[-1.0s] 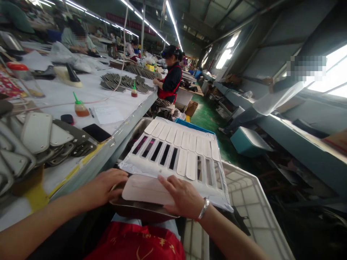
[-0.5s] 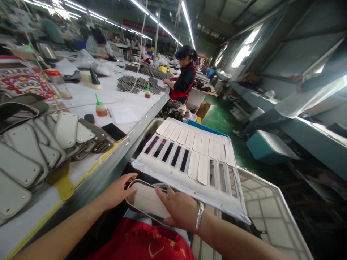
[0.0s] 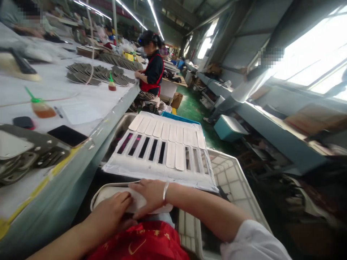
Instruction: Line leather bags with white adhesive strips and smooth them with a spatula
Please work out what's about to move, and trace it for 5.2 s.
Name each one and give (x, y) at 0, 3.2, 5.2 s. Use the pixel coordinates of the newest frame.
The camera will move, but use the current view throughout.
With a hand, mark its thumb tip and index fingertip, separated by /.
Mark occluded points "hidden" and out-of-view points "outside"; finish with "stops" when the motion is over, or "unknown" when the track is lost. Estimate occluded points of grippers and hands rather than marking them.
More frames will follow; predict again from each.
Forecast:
grey-brown leather bag with white lining: (127, 201) (135, 204) (137, 198)
white adhesive strip: (126, 198) (135, 199) (137, 197)
left hand: (135, 220)/(134, 206) (104, 197)/(94, 208) (98, 187)/(95, 203)
right hand: (139, 216)/(130, 184) (171, 193)/(175, 204) (171, 196)/(172, 204)

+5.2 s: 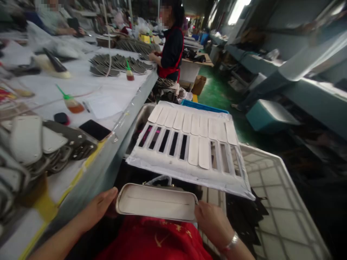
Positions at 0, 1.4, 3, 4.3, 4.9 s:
grey-brown leather bag with white lining: (157, 203) (157, 203) (159, 202) (149, 205) (148, 205)
white adhesive strip: (157, 202) (157, 203) (159, 201) (150, 201) (149, 201)
left hand: (117, 189)/(115, 204) (121, 195)/(117, 203) (124, 192)/(118, 200) unknown

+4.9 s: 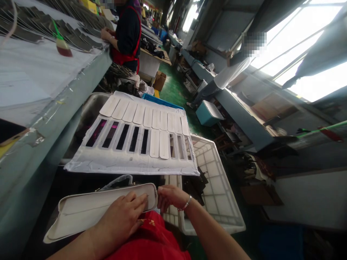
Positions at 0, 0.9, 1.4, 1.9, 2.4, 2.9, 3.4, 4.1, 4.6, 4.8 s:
grey-brown leather bag with white lining: (102, 211) (111, 209) (108, 209) (106, 209) (113, 212) (113, 210) (112, 207) (106, 210) (98, 208) (103, 206)
white adhesive strip: (103, 206) (112, 203) (110, 205) (107, 204) (116, 208) (113, 207) (112, 205) (107, 208) (98, 206) (104, 204)
left hand: (141, 220)/(149, 204) (51, 211)/(53, 209) unknown
right hand: (157, 187)/(157, 199) (146, 194)/(157, 197) (151, 193)/(158, 197) (151, 192)/(156, 189) (151, 188)/(148, 189) (146, 192)/(150, 192) (141, 191)/(135, 189) (110, 191)/(101, 191) (70, 197)/(65, 199) (81, 196)/(73, 195)

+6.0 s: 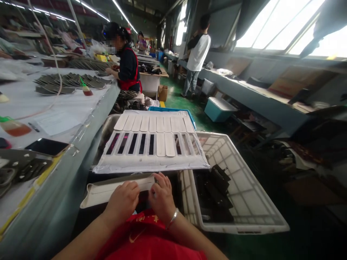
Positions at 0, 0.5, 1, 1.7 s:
left hand: (137, 193)/(138, 197) (135, 190)/(135, 194) (134, 187)/(134, 192) (116, 189)/(113, 196)
right hand: (152, 192)/(150, 192) (149, 188)/(149, 206) unknown

